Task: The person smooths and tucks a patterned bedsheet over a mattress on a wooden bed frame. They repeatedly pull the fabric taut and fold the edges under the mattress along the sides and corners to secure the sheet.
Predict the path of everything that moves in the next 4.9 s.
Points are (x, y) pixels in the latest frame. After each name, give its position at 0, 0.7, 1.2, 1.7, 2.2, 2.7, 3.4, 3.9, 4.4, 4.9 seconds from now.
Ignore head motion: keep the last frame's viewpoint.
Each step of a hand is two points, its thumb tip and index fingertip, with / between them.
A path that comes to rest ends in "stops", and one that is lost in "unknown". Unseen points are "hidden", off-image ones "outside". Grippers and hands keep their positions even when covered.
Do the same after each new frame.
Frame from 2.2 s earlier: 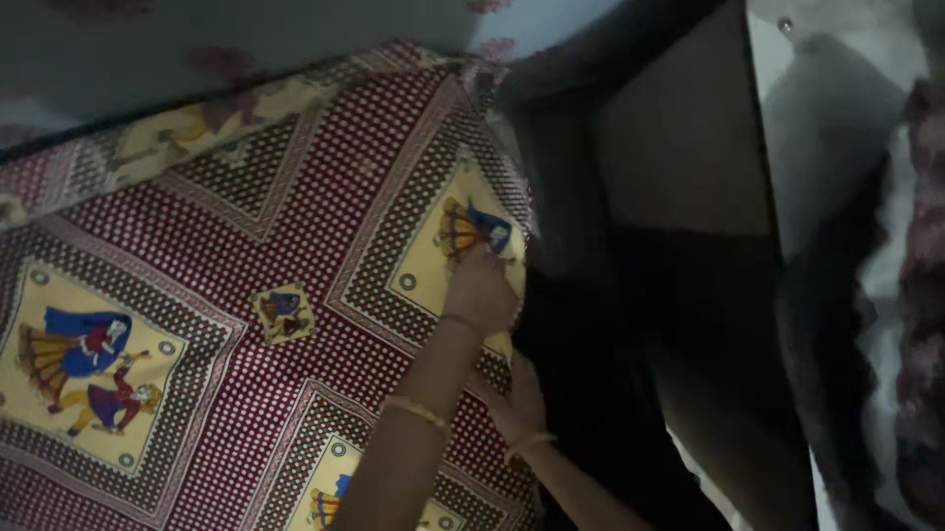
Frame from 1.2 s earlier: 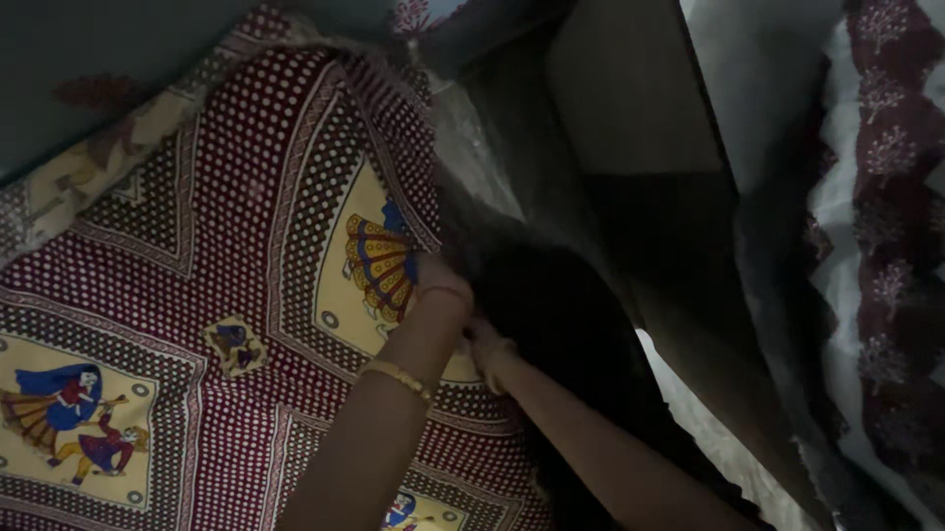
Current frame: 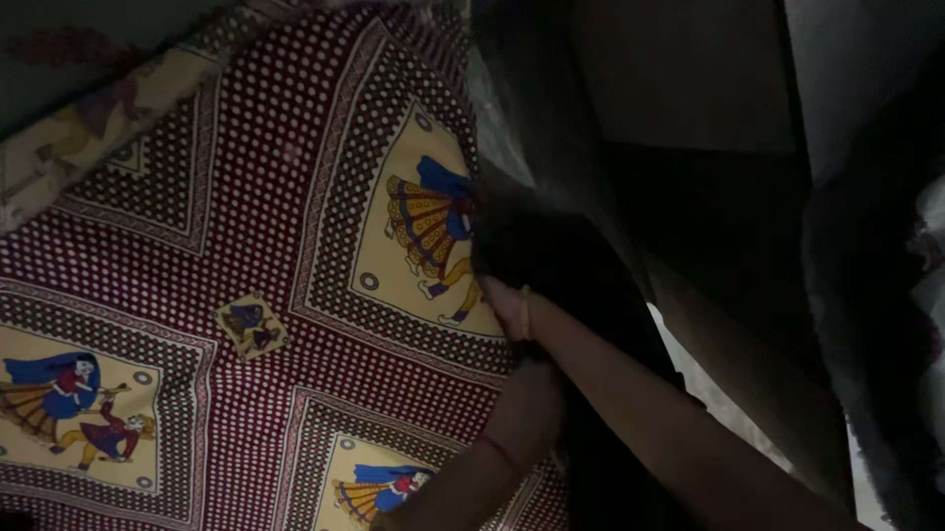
maroon patterned bedsheet with dancer prints: (251, 302) (252, 286) (258, 310) (250, 308) (214, 278) (217, 271) (226, 275) (233, 308) (242, 320) (237, 268)
left hand: (552, 416)/(544, 393) (572, 354)/(562, 301) (524, 283)/(519, 257) (497, 265)/(493, 245) (534, 267)/(526, 245) (433, 106)/(394, 112) (390, 140)/(363, 77) (409, 126)/(380, 126) (444, 205)/(427, 191) (460, 154)/(442, 122)
right hand: (475, 267)/(460, 296) (546, 410)/(536, 390) (536, 336)/(541, 349) (526, 237)/(516, 235) (377, 185)/(404, 150) (377, 200)/(373, 165) (417, 281)/(448, 241) (427, 324)/(454, 259) (423, 326)/(427, 275) (425, 282)/(465, 180)

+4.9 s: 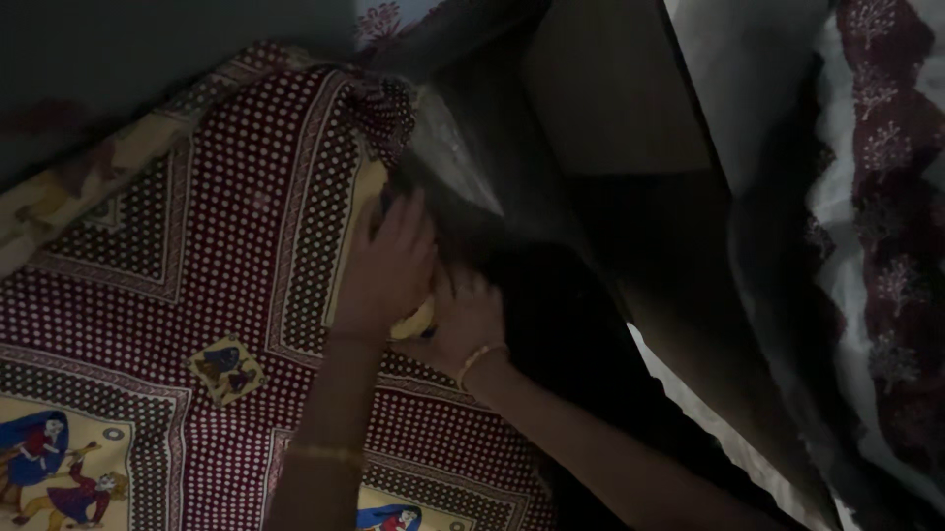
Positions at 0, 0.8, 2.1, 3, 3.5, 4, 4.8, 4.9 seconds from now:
maroon patterned bedsheet with dancer prints: (229, 332) (259, 333) (278, 512) (278, 512) (278, 512) (278, 512) (305, 504) (309, 500)
left hand: (433, 246)/(420, 217) (453, 268)/(405, 244) (495, 356)/(432, 351) (487, 396)/(405, 461) (481, 363)/(405, 438) (484, 348)/(411, 409) (495, 379)/(426, 381) (513, 373)/(434, 360)
right hand: (398, 352)/(438, 262) (464, 285)/(418, 229) (568, 310)/(469, 301) (513, 284)/(471, 194) (513, 242)/(449, 166) (501, 232)/(463, 148) (516, 355)/(448, 351) (506, 339)/(445, 363)

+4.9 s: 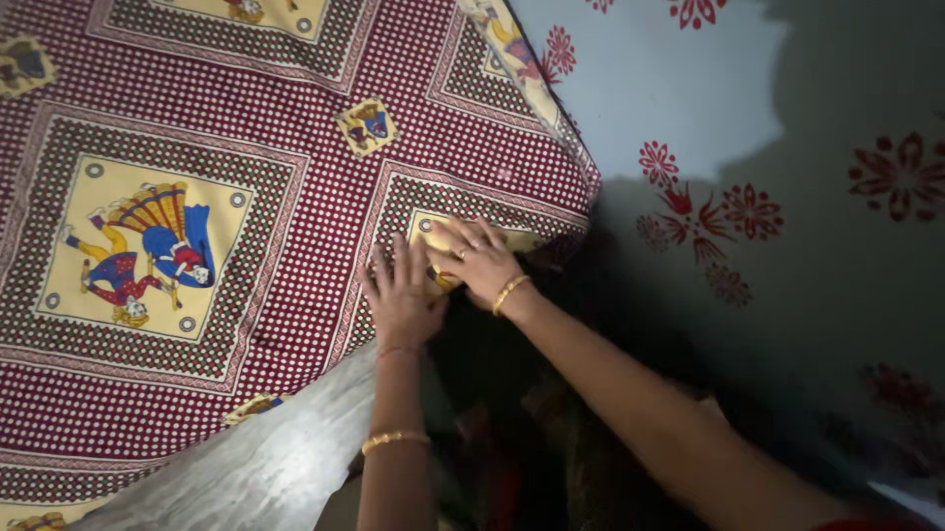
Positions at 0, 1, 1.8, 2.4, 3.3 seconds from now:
maroon patterned bedsheet with dancer prints: (254, 214) (278, 167) (286, 189) (265, 201) (205, 229)
left hand: (446, 300)/(416, 238) (453, 262)/(390, 235) (472, 246)/(428, 214) (429, 286)/(428, 289) (388, 297)/(400, 270)
right hand: (467, 278)/(424, 247) (519, 214)/(493, 181) (524, 239)/(495, 167) (525, 253)/(534, 255) (520, 211)/(481, 220)

